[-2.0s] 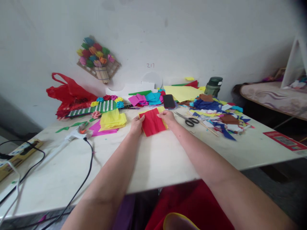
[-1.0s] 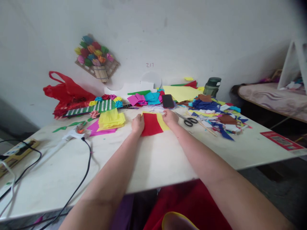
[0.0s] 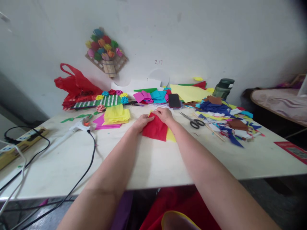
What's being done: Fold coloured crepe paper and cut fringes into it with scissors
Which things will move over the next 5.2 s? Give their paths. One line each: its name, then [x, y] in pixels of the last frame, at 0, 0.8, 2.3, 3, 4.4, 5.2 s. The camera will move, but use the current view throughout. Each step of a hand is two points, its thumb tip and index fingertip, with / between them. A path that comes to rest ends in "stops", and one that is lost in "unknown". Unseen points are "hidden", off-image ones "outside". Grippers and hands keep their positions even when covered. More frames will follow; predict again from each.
red and yellow crepe paper stack: [158, 128] [161, 127] [161, 127] [161, 127] [159, 124] [157, 118]
left hand: [155, 117]/[156, 119] [156, 119]/[156, 121] [157, 118]/[159, 120] [158, 120]/[158, 121] [154, 118]/[155, 118] [151, 114]/[150, 115]
right hand: [153, 111]/[156, 116] [159, 114]/[160, 111] [157, 113]/[159, 114] [158, 113]/[159, 113] [170, 117]/[167, 116] [166, 106]/[164, 111]

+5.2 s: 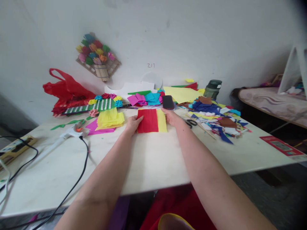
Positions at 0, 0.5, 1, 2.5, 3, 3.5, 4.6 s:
right hand: [160, 108]/[158, 113] [155, 114]/[155, 114] [154, 117]/[154, 114] [153, 112]/[153, 111] [153, 115]/[155, 115] [155, 114]/[157, 115] [147, 122]/[144, 119]

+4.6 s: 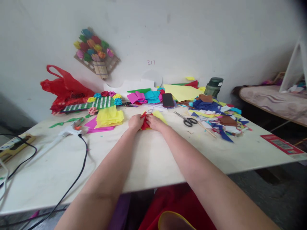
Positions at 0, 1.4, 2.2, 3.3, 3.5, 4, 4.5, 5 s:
left hand: [144, 117]/[142, 120] [140, 121]/[139, 124] [142, 120]/[138, 123] [140, 120]/[138, 124] [140, 121]/[137, 125] [138, 119]/[133, 116] [154, 118]/[150, 115] [151, 122]/[151, 116]
right hand: [146, 120]/[144, 117] [140, 125]/[145, 117] [141, 126]/[144, 115] [140, 126]/[142, 118] [140, 126]/[142, 118] [140, 126]/[141, 119] [142, 129]/[140, 118] [151, 120]/[150, 115]

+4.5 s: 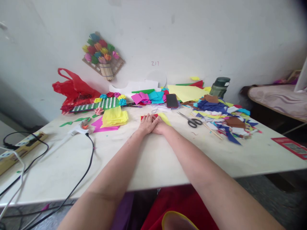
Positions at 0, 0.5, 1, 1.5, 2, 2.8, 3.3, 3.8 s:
right hand: [146, 129]/[144, 119] [155, 121]/[154, 116] [163, 115]/[163, 110] [148, 118]/[149, 115] [154, 119]/[152, 116] stops

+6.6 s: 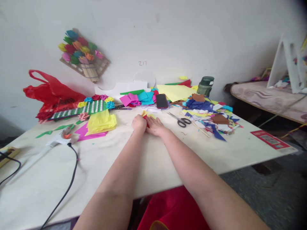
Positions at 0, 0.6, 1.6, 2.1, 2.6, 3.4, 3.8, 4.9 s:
red and yellow crepe paper stack: [147, 120] [148, 121] [142, 118] [132, 113] [126, 110] [132, 112] [130, 112] [128, 113]
black-handled scissors: [180, 120] [180, 120] [173, 114] [162, 115] [153, 124] [141, 124] [140, 124] [139, 125]
right hand: [144, 127]/[146, 118] [148, 126]/[148, 117] [173, 120]/[175, 116] [160, 117]/[159, 115] [151, 126]/[153, 129] [140, 121]/[140, 127] [138, 123]/[138, 128] [136, 125]/[139, 130]

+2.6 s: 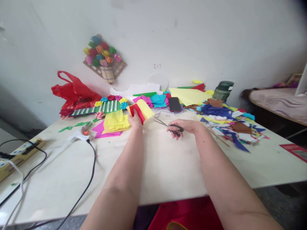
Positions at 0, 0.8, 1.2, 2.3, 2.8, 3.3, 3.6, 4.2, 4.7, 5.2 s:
black-handled scissors: [169, 127] [157, 126] [156, 127] stops
right hand: [167, 128]/[168, 132] [156, 123]/[155, 129] [155, 125]/[153, 130] [152, 127]/[154, 132] stops

